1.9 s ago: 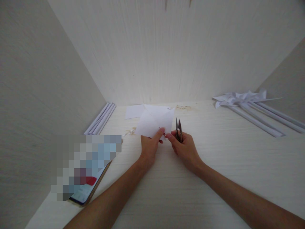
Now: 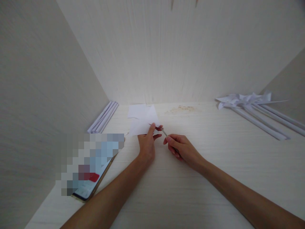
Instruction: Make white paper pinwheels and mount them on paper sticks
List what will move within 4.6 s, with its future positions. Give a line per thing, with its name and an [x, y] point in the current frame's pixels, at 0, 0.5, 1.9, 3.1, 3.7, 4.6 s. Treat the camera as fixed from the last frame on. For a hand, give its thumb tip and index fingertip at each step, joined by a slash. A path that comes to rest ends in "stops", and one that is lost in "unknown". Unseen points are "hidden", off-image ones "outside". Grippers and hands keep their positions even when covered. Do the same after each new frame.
white paper square with diagonal slits: [143, 120] [144, 121] [161, 122] [161, 117] [154, 120] [160, 119]
metal thread snips: [167, 136] [167, 136] [181, 132] [180, 132] [177, 134] [183, 131]
left hand: [157, 124]/[156, 125] [157, 124]/[157, 126] [162, 125]/[159, 124] [170, 129]/[167, 130] [164, 126]/[161, 126] [169, 129]/[165, 130]
right hand: [165, 138]/[165, 145] [165, 137]/[166, 146] [168, 137]/[175, 142] [168, 134]/[175, 142] [168, 137]/[167, 142] [168, 134]/[171, 139]

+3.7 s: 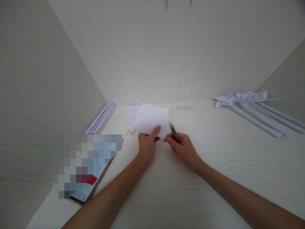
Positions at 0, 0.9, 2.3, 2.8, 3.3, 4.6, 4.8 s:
white paper square with diagonal slits: [151, 121] [157, 120] [158, 119] [159, 127] [149, 121] [144, 125] [144, 125]
metal thread snips: [175, 134] [181, 131] [179, 131] [180, 131] [177, 130] [165, 141] [165, 141]
left hand: [161, 126]/[158, 126] [167, 130]/[163, 130] [167, 130]/[164, 131] [168, 131]/[166, 133] [161, 126]/[159, 128] [155, 125]/[156, 127] [156, 125]/[157, 127]
right hand: [165, 138]/[165, 143] [166, 134]/[169, 139] [166, 135]/[170, 139] [166, 136]/[172, 139] [168, 134]/[167, 138] [162, 137]/[165, 149] [162, 137]/[165, 148]

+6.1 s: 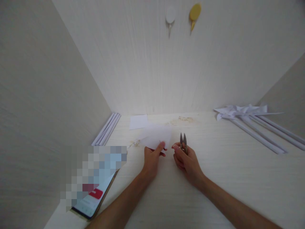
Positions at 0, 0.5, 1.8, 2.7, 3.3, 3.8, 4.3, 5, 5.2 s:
white paper square with diagonal slits: [156, 137] [150, 139] [159, 146] [155, 144] [160, 145] [159, 144] [163, 144] [163, 145] [160, 144]
metal thread snips: [184, 145] [180, 133] [178, 125] stops
left hand: [166, 142]/[164, 142] [159, 141]/[157, 143] [167, 154]/[166, 157] [164, 149]/[161, 154] [169, 153]/[165, 155] [168, 153]/[163, 150] [160, 147]/[160, 145] [168, 153]/[166, 153] [166, 151]/[164, 152]
right hand: [173, 145]/[174, 149] [180, 134]/[176, 137] [170, 157]/[168, 165] [165, 162]/[168, 164] [165, 161]/[169, 167] [164, 163]/[165, 165] [173, 150]/[177, 155] [180, 146]/[180, 153] [169, 155]/[170, 161]

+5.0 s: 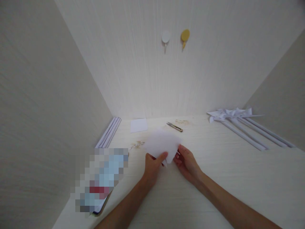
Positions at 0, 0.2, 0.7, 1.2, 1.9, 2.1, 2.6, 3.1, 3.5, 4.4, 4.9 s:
left hand: [167, 152]/[165, 152] [165, 150]/[163, 152] [165, 150]/[164, 154] [166, 150]/[165, 152] [166, 151]/[164, 150] [166, 151]/[165, 149] [165, 150]/[164, 153] [162, 148]/[160, 148] [164, 149]/[162, 149] [163, 149]/[160, 146] [156, 145]/[154, 145]
right hand: [177, 145]/[177, 152] [168, 153]/[169, 159] [166, 157]/[166, 163] [166, 158]/[167, 162] [166, 160]/[167, 163] [166, 161]/[167, 163] [165, 161]/[166, 164] [163, 166]/[166, 166] [163, 164]/[163, 162] [162, 165]/[162, 167] [170, 152]/[172, 157]

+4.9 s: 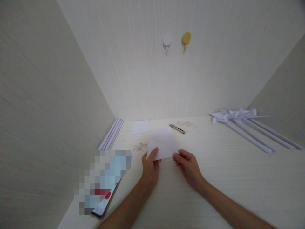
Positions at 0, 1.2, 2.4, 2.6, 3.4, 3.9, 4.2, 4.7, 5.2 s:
white paper square with diagonal slits: [161, 144] [161, 147] [162, 144] [162, 146] [175, 147] [168, 150] [162, 146] [163, 148] [165, 149]
left hand: [158, 148]/[157, 147] [168, 153]/[166, 153] [168, 152]/[165, 152] [163, 149]/[160, 149] [165, 151]/[168, 150] [173, 156]/[171, 158] [168, 152]/[166, 152] [169, 153]/[167, 156] [169, 154]/[167, 157]
right hand: [173, 155]/[175, 159] [168, 159]/[170, 166] [168, 163]/[171, 169] [168, 161]/[174, 166] [177, 150]/[181, 154] [179, 149]/[180, 151] [172, 154]/[173, 161] [169, 159]/[170, 165] [168, 161]/[170, 166]

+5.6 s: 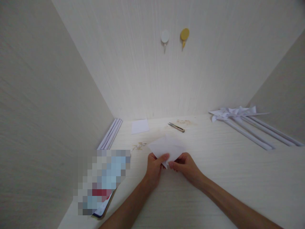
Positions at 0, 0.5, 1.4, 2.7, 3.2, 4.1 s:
white paper square with diagonal slits: [166, 149] [165, 149] [159, 145] [160, 146] [161, 148] [169, 148]
left hand: [169, 154]/[167, 155] [169, 153]/[167, 155] [164, 149]/[162, 153] [159, 147]/[157, 143] [162, 147]/[158, 143] [170, 154]/[169, 152]
right hand: [167, 164]/[170, 167] [166, 166]/[166, 162] [167, 160]/[169, 164] [170, 161]/[165, 157] [168, 161]/[166, 159] [173, 152]/[174, 155]

